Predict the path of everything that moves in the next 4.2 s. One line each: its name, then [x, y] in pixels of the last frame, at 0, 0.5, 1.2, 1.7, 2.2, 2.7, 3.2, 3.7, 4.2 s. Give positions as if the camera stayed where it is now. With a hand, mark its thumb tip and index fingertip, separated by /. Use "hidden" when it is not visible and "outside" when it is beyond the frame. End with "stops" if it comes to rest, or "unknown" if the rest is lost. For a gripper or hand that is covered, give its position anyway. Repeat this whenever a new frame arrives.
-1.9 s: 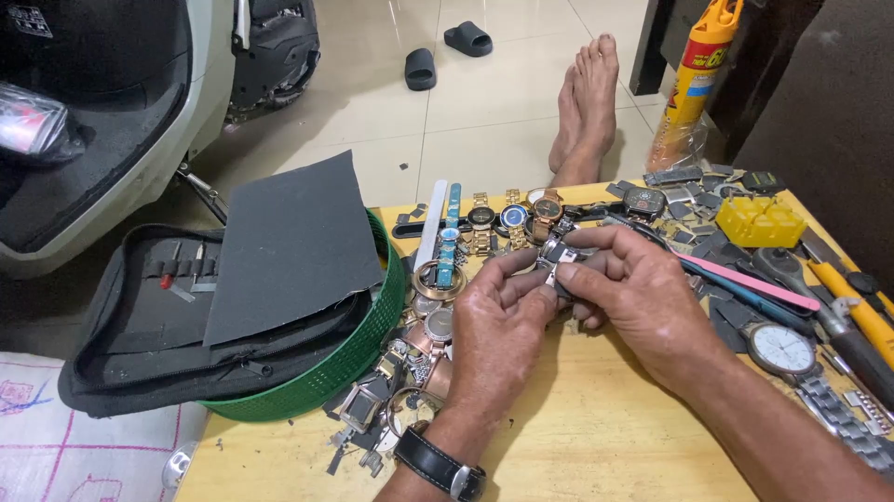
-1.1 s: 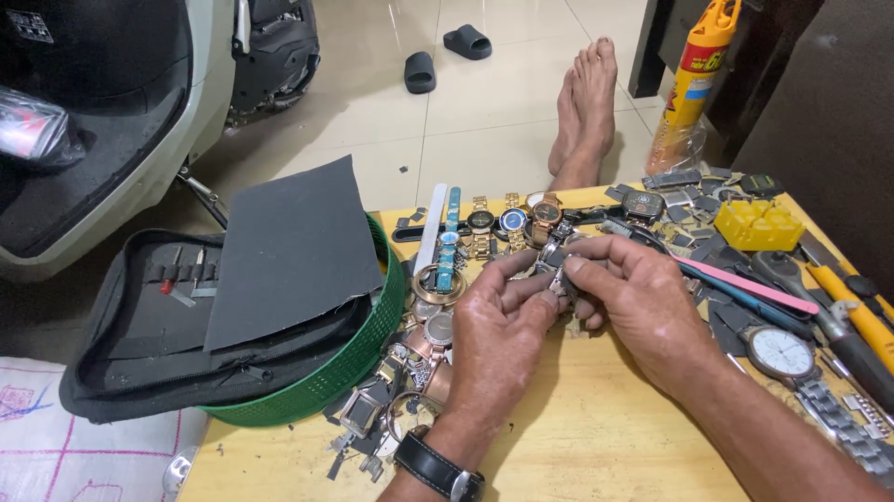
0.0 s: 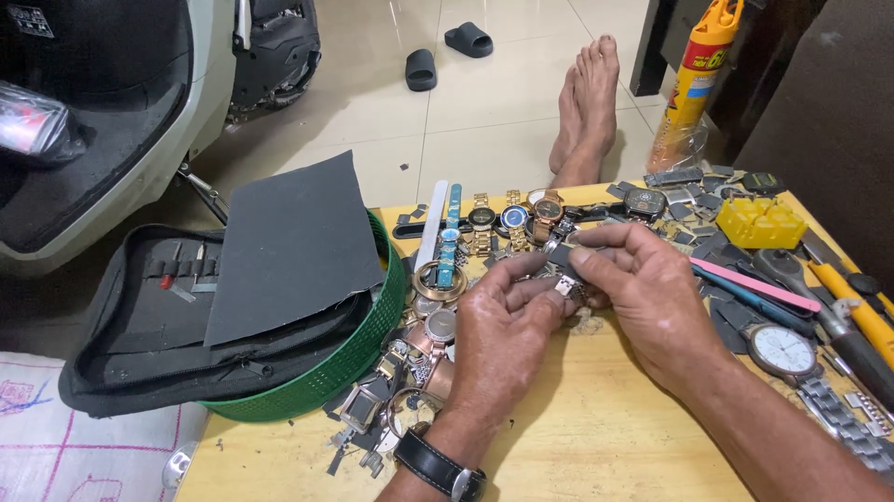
small dark sandpaper piece: [573, 264] [570, 290] [569, 290] [572, 279] [572, 286] [564, 291] [563, 289] [562, 295] [572, 278]
right hand: [580, 265]/[580, 238] [571, 279]/[571, 239] [575, 277]/[578, 236] [574, 270]/[579, 253] [579, 270]/[582, 238] [568, 276]/[574, 239] [569, 276]/[575, 242] [569, 280]/[571, 243] [579, 266]/[586, 233]

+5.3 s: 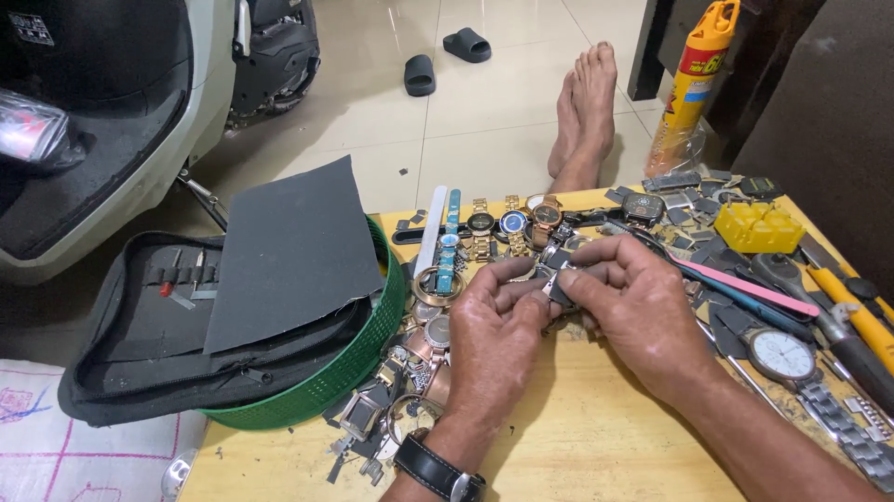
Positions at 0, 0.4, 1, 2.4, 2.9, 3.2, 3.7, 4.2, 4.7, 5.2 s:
small dark sandpaper piece: [562, 296] [573, 275] [558, 270] [552, 297] hidden hidden hidden hidden hidden [563, 289]
left hand: [541, 301]/[526, 260] [541, 304]/[528, 260] [538, 302]/[527, 258] [532, 288]/[515, 255] [553, 300]/[548, 263] [551, 302]/[541, 259] stops
right hand: [569, 286]/[571, 263] [579, 269]/[586, 250] [569, 275]/[563, 246] [559, 290]/[555, 290] [564, 281]/[569, 283] [567, 280]/[571, 263] [570, 284]/[554, 258] [560, 284]/[548, 279] [565, 273]/[559, 254] [571, 281]/[572, 264]

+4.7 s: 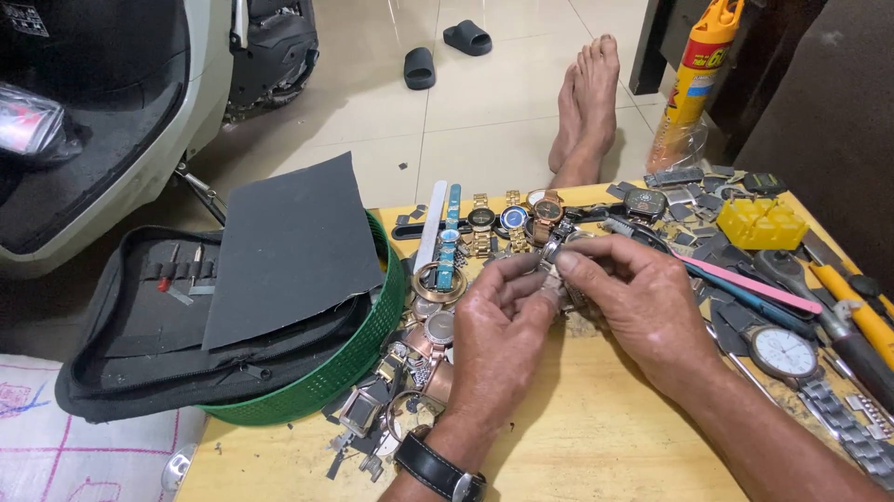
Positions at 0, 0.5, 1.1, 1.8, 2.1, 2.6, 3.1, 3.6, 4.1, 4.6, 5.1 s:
small dark sandpaper piece: hidden [564, 286] [558, 272] [566, 283] [556, 287] [553, 281] [570, 274] [559, 278] [573, 268] [562, 285] [577, 270]
left hand: [552, 302]/[535, 258] [552, 303]/[539, 258] [547, 309]/[539, 256] [548, 307]/[535, 256] [552, 301]/[530, 251] [547, 307]/[506, 238] [552, 305]/[524, 253] [546, 300]/[533, 253] stops
right hand: [567, 270]/[561, 250] [573, 278]/[574, 261] [566, 270]/[574, 258] [577, 280]/[579, 240] [565, 286]/[560, 258] [567, 276]/[574, 246] [581, 272]/[590, 243] [572, 273]/[579, 236] [584, 267]/[593, 240] [570, 281]/[584, 238] [587, 268]/[588, 244]

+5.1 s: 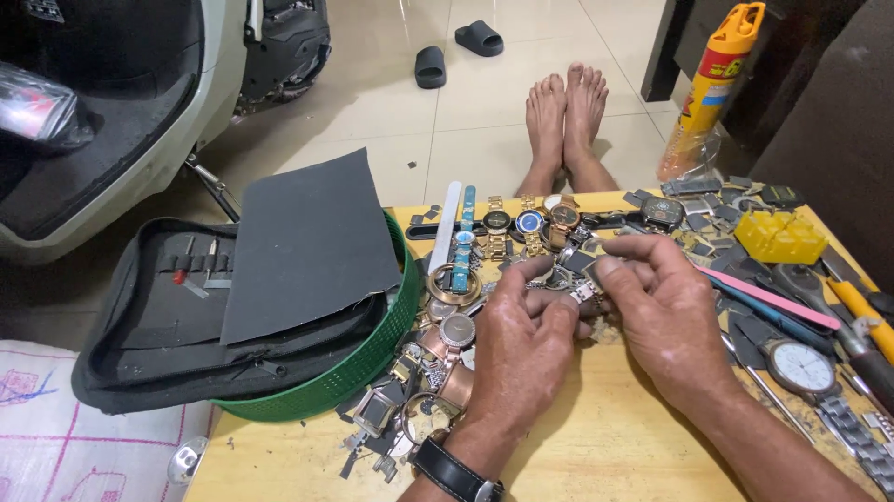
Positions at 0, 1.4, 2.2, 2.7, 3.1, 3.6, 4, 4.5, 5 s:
small dark sandpaper piece: [594, 273] [585, 286] [580, 286] [575, 296] [573, 284] [580, 280] [571, 293] [575, 298] [587, 277]
right hand: [605, 271]/[606, 248] [596, 280]/[601, 245] [591, 281]/[596, 245] [582, 289]/[594, 246] [585, 279]/[587, 258] [590, 275]/[588, 242] [576, 286]/[580, 272] [579, 289]/[583, 256] [594, 276]/[598, 256]

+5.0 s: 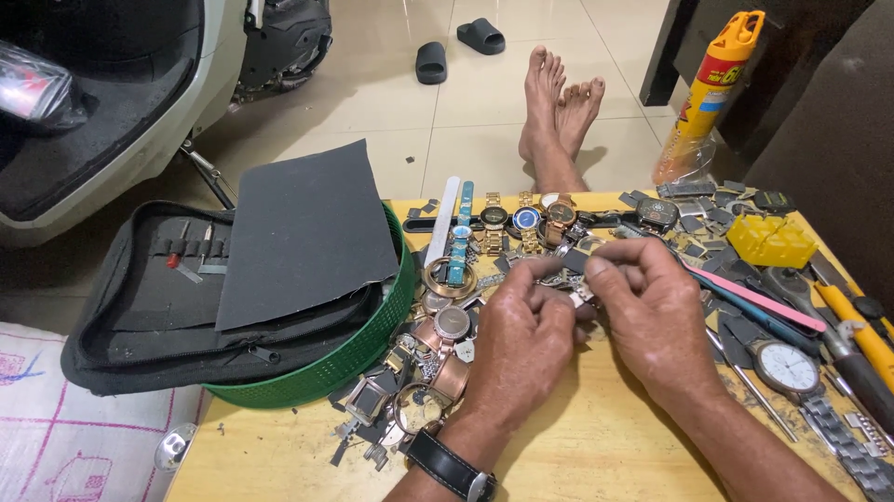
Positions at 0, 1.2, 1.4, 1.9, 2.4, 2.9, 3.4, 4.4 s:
small dark sandpaper piece: [587, 275] [588, 280] [580, 280] [576, 289] [591, 270] [575, 303] [576, 276] [577, 283]
left hand: [561, 308]/[561, 262] [558, 308]/[543, 252] [555, 305]/[542, 250] [560, 304]/[547, 252] [565, 308]/[551, 253] [552, 304]/[542, 251] [551, 304]/[541, 251] [560, 307]/[549, 254]
right hand: [595, 274]/[598, 254] [593, 278]/[598, 246] [589, 281]/[585, 257] [586, 282]/[592, 246] [596, 266]/[601, 247] [581, 291]/[586, 247] [585, 276]/[585, 262] [587, 280]/[596, 251]

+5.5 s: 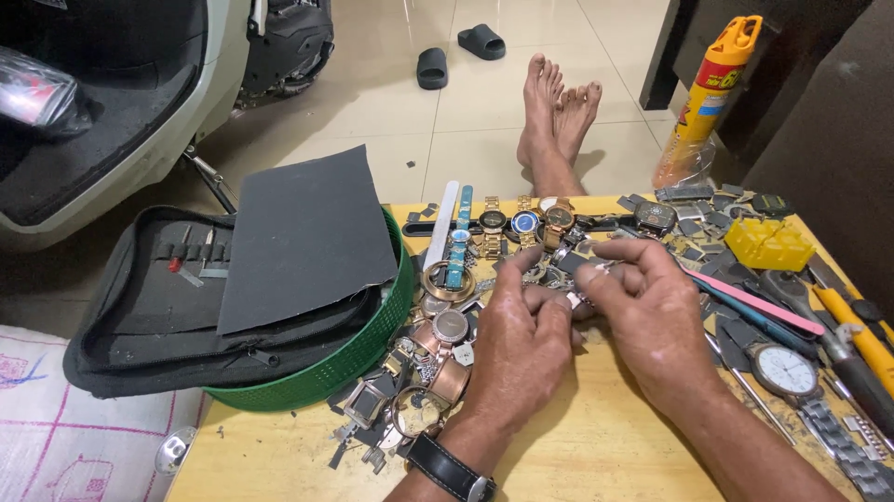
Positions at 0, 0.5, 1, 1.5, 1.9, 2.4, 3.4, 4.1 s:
right hand: [587, 281]/[598, 250] [579, 293]/[591, 249] [599, 277]/[604, 247] [582, 286]/[599, 245] [586, 284]/[588, 268] [581, 289]/[593, 251] [595, 274]/[616, 245] [587, 280]/[604, 255]

